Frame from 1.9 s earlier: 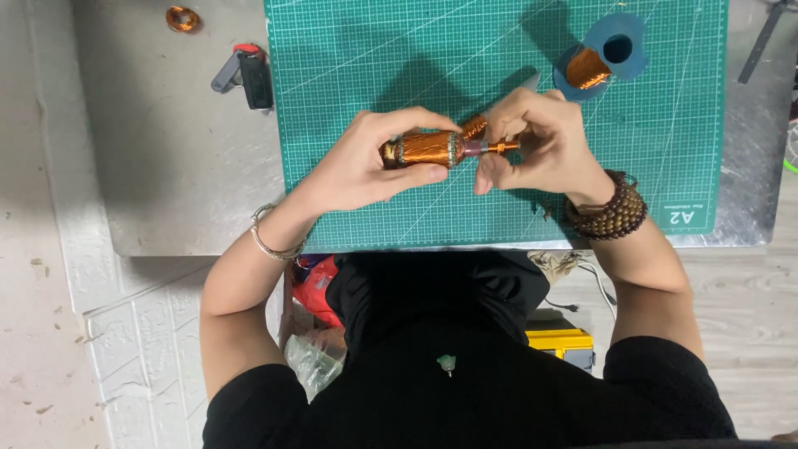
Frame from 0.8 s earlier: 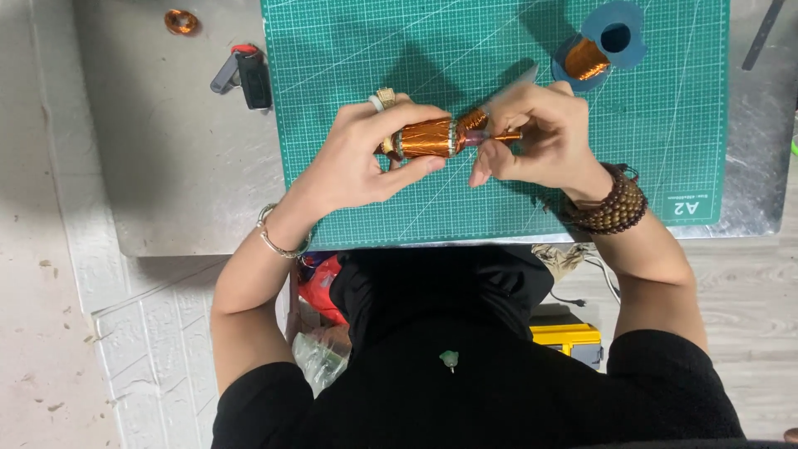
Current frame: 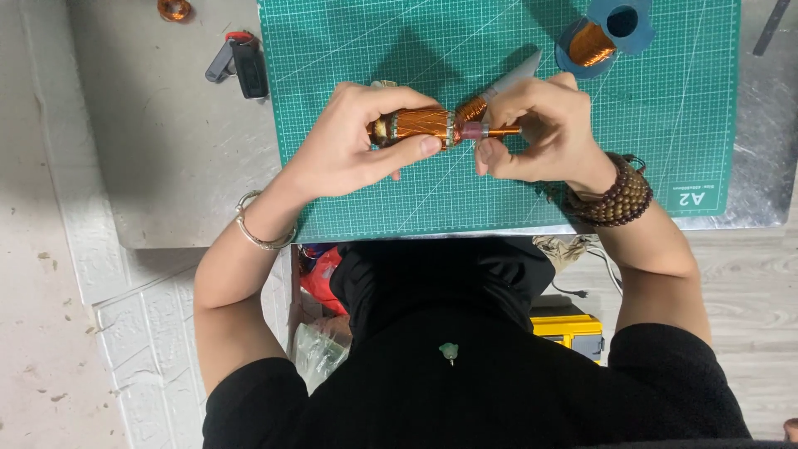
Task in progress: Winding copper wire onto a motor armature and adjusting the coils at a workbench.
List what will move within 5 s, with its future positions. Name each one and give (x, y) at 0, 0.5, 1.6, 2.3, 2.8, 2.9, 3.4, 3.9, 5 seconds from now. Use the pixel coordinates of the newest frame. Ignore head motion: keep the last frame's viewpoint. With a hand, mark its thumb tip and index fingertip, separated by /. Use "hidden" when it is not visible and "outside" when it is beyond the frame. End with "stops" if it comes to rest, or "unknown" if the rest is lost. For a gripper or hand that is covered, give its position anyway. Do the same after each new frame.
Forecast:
left hand: (440, 143)/(445, 125) (433, 159)/(430, 102) (433, 119)/(443, 111) (429, 111)/(435, 99) (437, 114)/(444, 109) (437, 113)/(444, 109) (439, 111)/(446, 116) (431, 142)/(435, 100) (434, 126)/(437, 105)
right hand: (477, 136)/(496, 130) (466, 149)/(493, 139) (471, 152)/(496, 136) (462, 139)/(488, 120) (471, 143)/(490, 133) (471, 144)/(493, 132) (474, 154)/(492, 140) (477, 126)/(500, 121) (471, 146)/(497, 133)

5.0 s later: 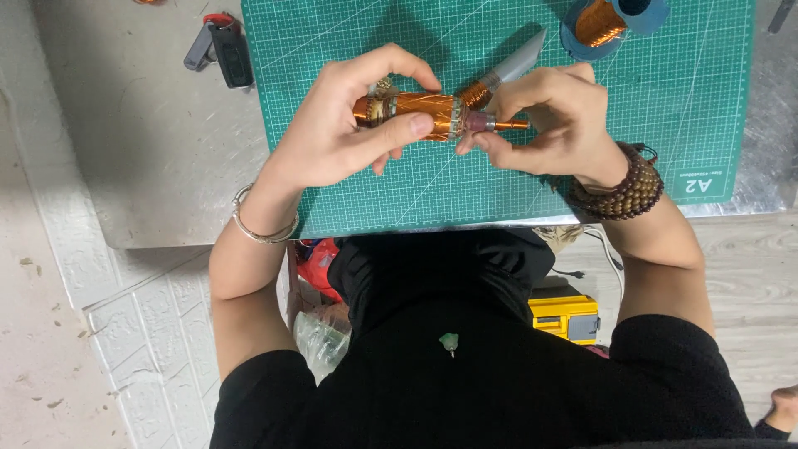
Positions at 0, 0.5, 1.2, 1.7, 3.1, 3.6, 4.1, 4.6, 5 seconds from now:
copper-wound motor armature: (431, 117) (432, 117) (442, 149) (444, 149) (425, 125) (426, 135) (427, 138) (439, 147) (459, 174)
left hand: (432, 120)/(434, 95) (429, 114)/(433, 110) (465, 169)/(476, 132) (468, 165)/(486, 119) (443, 121)/(445, 77) (437, 123)/(445, 91) (448, 115)/(456, 101) (459, 129)/(478, 125) (493, 170)/(449, 151)
right hand: (471, 138)/(500, 123) (473, 150)/(484, 132) (469, 150)/(495, 139) (480, 144)/(499, 135) (479, 118)/(471, 125) (482, 135)/(470, 138) (487, 178)/(470, 169) (528, 166)/(511, 155) (524, 165)/(502, 145)

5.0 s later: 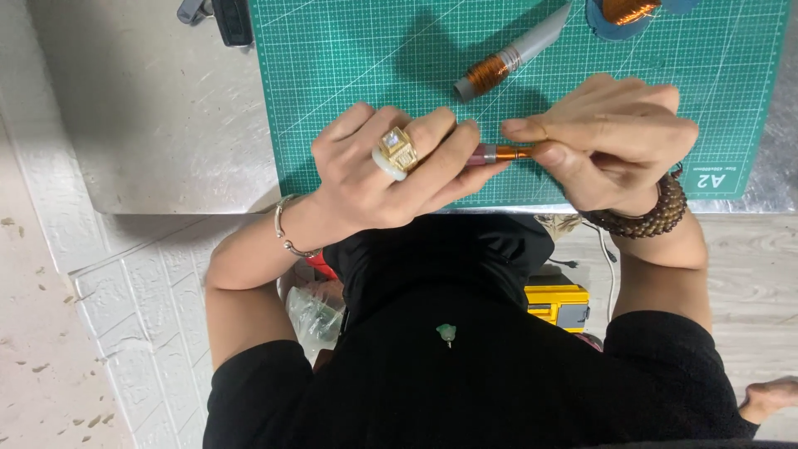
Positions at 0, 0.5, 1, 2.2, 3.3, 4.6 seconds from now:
copper-wound motor armature: (474, 155) (462, 139) (448, 133) (429, 114) (454, 123) (425, 89)
left hand: (510, 153)/(466, 129) (502, 143)/(449, 112) (485, 130)/(471, 108) (464, 105)/(453, 86) (450, 124)/(434, 114) (434, 98)/(410, 105)
right hand: (544, 149)/(521, 126) (495, 143)/(542, 154) (507, 129)/(515, 138) (478, 102)/(485, 121) (464, 131)/(479, 119) (442, 104)/(451, 93)

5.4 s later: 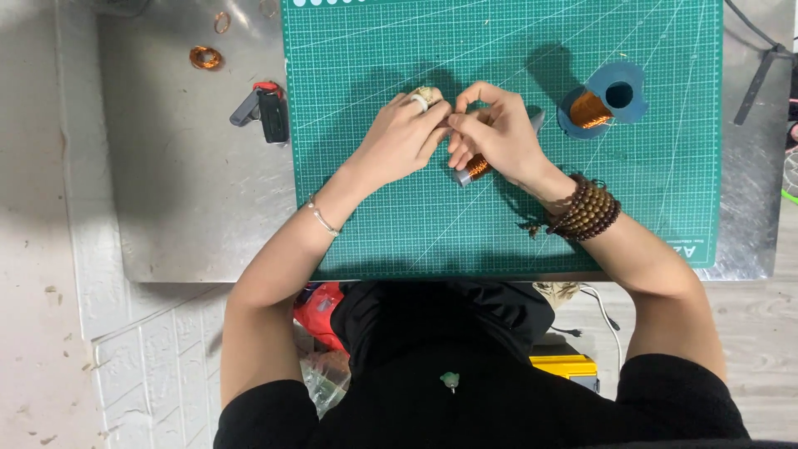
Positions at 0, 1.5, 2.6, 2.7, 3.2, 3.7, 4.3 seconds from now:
copper-wound motor armature: (443, 122) (444, 123) (407, 106) (407, 104) (408, 107) (409, 108) (440, 125)
left hand: (442, 126)/(443, 118) (441, 116)/(437, 118) (426, 140)/(436, 134) (427, 136)/(434, 136) (435, 135)/(426, 145) (430, 138)/(432, 136) (427, 143)/(423, 145)
right hand: (447, 117)/(455, 118) (443, 124)/(451, 117) (443, 120)/(450, 118) (444, 118)/(450, 117) (438, 134)/(448, 123) (441, 135)/(448, 123) (445, 144)/(445, 149)

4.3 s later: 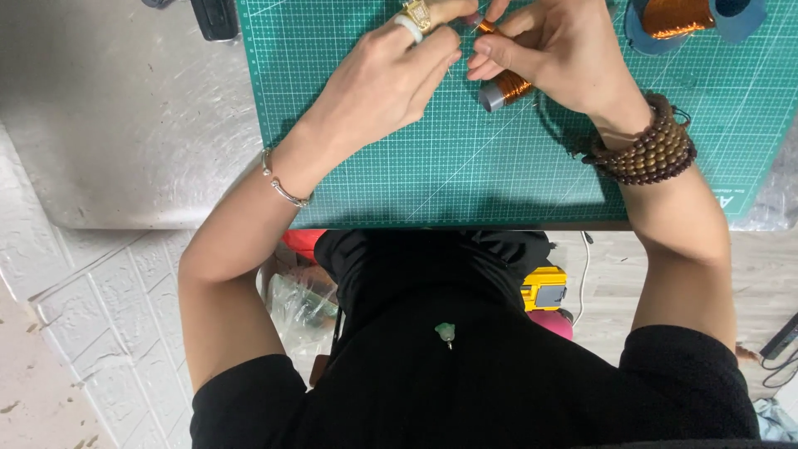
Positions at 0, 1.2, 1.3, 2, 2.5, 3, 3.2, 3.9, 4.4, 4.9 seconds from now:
copper-wound motor armature: (474, 19) (475, 14) (473, 15) (462, 18) (451, 18) (449, 6) (446, 4) outside outside outside
left hand: (452, 49)/(447, 52) (455, 46)/(446, 54) (457, 50)/(447, 62) (463, 34)/(480, 37) (461, 38)/(479, 40) (457, 34)/(474, 27) (459, 37)/(474, 27) (460, 37)/(474, 23) (466, 45)/(482, 45) (435, 54)/(454, 30)
right hand: (477, 52)/(475, 59) (486, 32)/(483, 49) (488, 28)/(483, 50) (490, 27)/(474, 40) (485, 35)/(477, 53) (478, 39)/(488, 18) (478, 38)/(484, 14) (478, 37)/(487, 13) (482, 30)/(486, 17) (477, 23)/(477, 7)

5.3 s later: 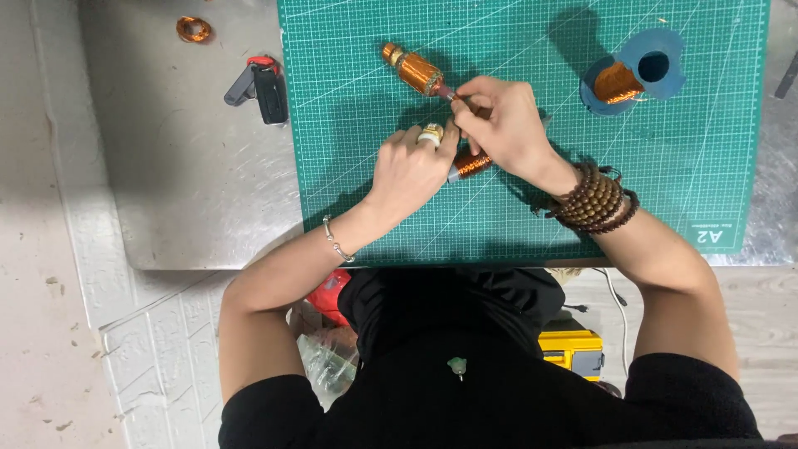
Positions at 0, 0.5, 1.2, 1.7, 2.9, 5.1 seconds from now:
copper-wound motor armature: (421, 75) (444, 85) (472, 75) (489, 41) (479, 113) (443, 137)
left hand: (429, 137)/(448, 123) (462, 91)/(458, 65) (488, 73)/(488, 60) (496, 48)/(496, 14) (506, 112)/(512, 85) (479, 125)/(465, 141)
right hand: (454, 101)/(454, 115) (455, 93)/(470, 102) (502, 82)/(499, 91) (545, 71)/(532, 81) (569, 89)/(555, 84) outside

